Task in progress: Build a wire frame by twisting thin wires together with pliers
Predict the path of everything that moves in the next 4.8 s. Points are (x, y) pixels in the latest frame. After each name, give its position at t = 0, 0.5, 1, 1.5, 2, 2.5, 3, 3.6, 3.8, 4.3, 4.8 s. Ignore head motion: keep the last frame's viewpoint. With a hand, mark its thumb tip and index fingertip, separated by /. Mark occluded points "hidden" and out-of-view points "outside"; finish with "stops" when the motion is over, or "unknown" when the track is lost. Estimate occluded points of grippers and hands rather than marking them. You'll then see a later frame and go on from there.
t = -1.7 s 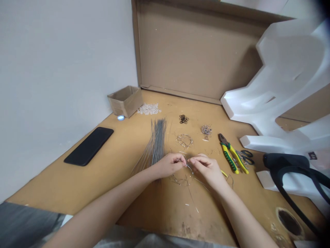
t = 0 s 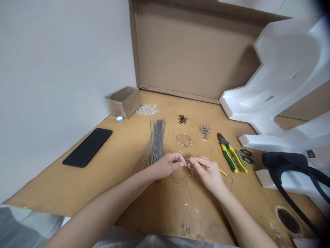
left hand: (187, 165)/(185, 167) (184, 157)/(183, 160) (184, 162)/(183, 165) (183, 168)/(182, 170) (182, 170)/(183, 171) (184, 162)/(182, 165) (184, 164)/(183, 166) (184, 160)/(183, 163) stops
right hand: (191, 161)/(187, 165) (196, 154)/(191, 152) (192, 160)/(189, 159) (191, 164)/(189, 164) (190, 167)/(189, 170) (192, 165)/(189, 168) (191, 166)/(190, 167) (192, 167)/(187, 161) (192, 170)/(188, 160) (196, 163)/(190, 159) (194, 165)/(189, 158)

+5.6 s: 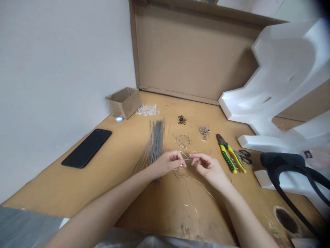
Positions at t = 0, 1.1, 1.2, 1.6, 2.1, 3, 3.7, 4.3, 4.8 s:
thin silver wire frame: (184, 167) (183, 172) (183, 172) (183, 173) (183, 174) (183, 173) (182, 176) (182, 177) (183, 179)
right hand: (194, 164)/(190, 159) (189, 168)/(185, 156) (190, 168)/(185, 156) (190, 166)/(185, 158) (191, 165)/(186, 163) (187, 171)/(189, 170) (189, 169)/(189, 172) (188, 168)/(185, 171) (186, 171)/(185, 174)

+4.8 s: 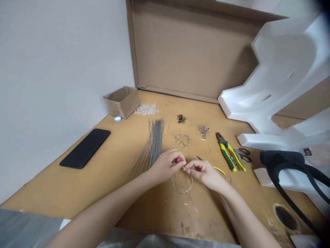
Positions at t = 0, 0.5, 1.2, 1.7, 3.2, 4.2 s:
thin silver wire frame: (183, 178) (180, 175) (180, 175) (181, 175) (183, 174) (182, 168)
left hand: (184, 162)/(183, 164) (185, 159)/(182, 161) (184, 159)/(182, 161) (184, 159)/(182, 162) (184, 160)/(182, 162) (179, 151)/(178, 154)
right hand: (186, 170)/(184, 173) (184, 173)/(185, 176) (185, 171)/(182, 172) (185, 170)/(183, 171) (186, 169)/(184, 170) (191, 166)/(189, 166)

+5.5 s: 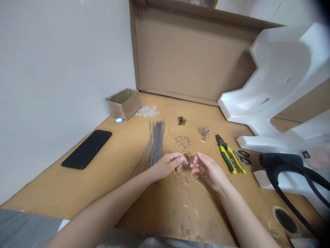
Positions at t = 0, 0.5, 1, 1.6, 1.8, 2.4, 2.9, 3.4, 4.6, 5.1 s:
thin silver wire frame: (186, 169) (184, 169) (183, 170) (183, 172) (184, 172) (184, 174) (184, 176) (185, 177) stops
left hand: (184, 158)/(186, 165) (182, 156)/(180, 164) (182, 157)/(180, 165) (183, 158)/(183, 164) (183, 160)/(184, 166) (185, 165)/(185, 169) (185, 165)/(185, 168) (186, 167)/(186, 170) stops
right hand: (198, 153)/(194, 163) (194, 156)/(190, 157) (192, 162)/(186, 164) (190, 162)/(187, 167) (191, 163)/(188, 168) (191, 163)/(189, 168) (189, 164)/(188, 167) stops

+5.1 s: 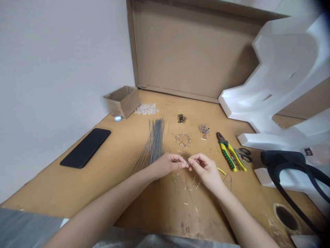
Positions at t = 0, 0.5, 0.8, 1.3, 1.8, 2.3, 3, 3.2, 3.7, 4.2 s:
thin silver wire frame: (187, 177) (186, 175) (185, 173) (185, 170) (184, 173) (188, 168) (186, 165) (186, 170) (187, 168) (186, 177)
left hand: (187, 166)/(189, 168) (186, 164)/(188, 168) (185, 167)/(185, 170) (185, 161)/(187, 161) (186, 164)/(186, 163) (188, 168)/(190, 156) (184, 159)/(185, 155) (184, 161)/(186, 159) (182, 154)/(183, 150) (186, 163)/(187, 161)
right hand: (190, 160)/(190, 163) (190, 163)/(188, 165) (189, 165)/(186, 168) (192, 157)/(192, 159) (185, 164)/(186, 165) (193, 155)/(193, 158) (194, 156)/(191, 156) (191, 159)/(187, 159) (193, 156)/(190, 155) (188, 164)/(185, 167)

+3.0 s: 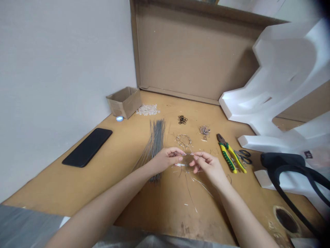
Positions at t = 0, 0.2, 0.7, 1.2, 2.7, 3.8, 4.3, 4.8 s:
thin silver wire frame: (187, 166) (186, 170) (187, 168) (186, 177) (187, 167) (187, 170) (191, 159) (186, 169)
left hand: (185, 159)/(185, 156) (185, 162)/(186, 159) (182, 154)/(183, 151) (187, 163)/(188, 161) (184, 157)/(182, 147) (186, 162)/(188, 152) (187, 159)/(189, 156) (180, 163)/(182, 167)
right hand: (194, 156)/(192, 157) (191, 160)/(188, 160) (193, 157)/(191, 156) (188, 165)/(185, 167) (193, 156)/(189, 156) (189, 161)/(184, 167) (203, 151)/(196, 148) (195, 157)/(189, 152)

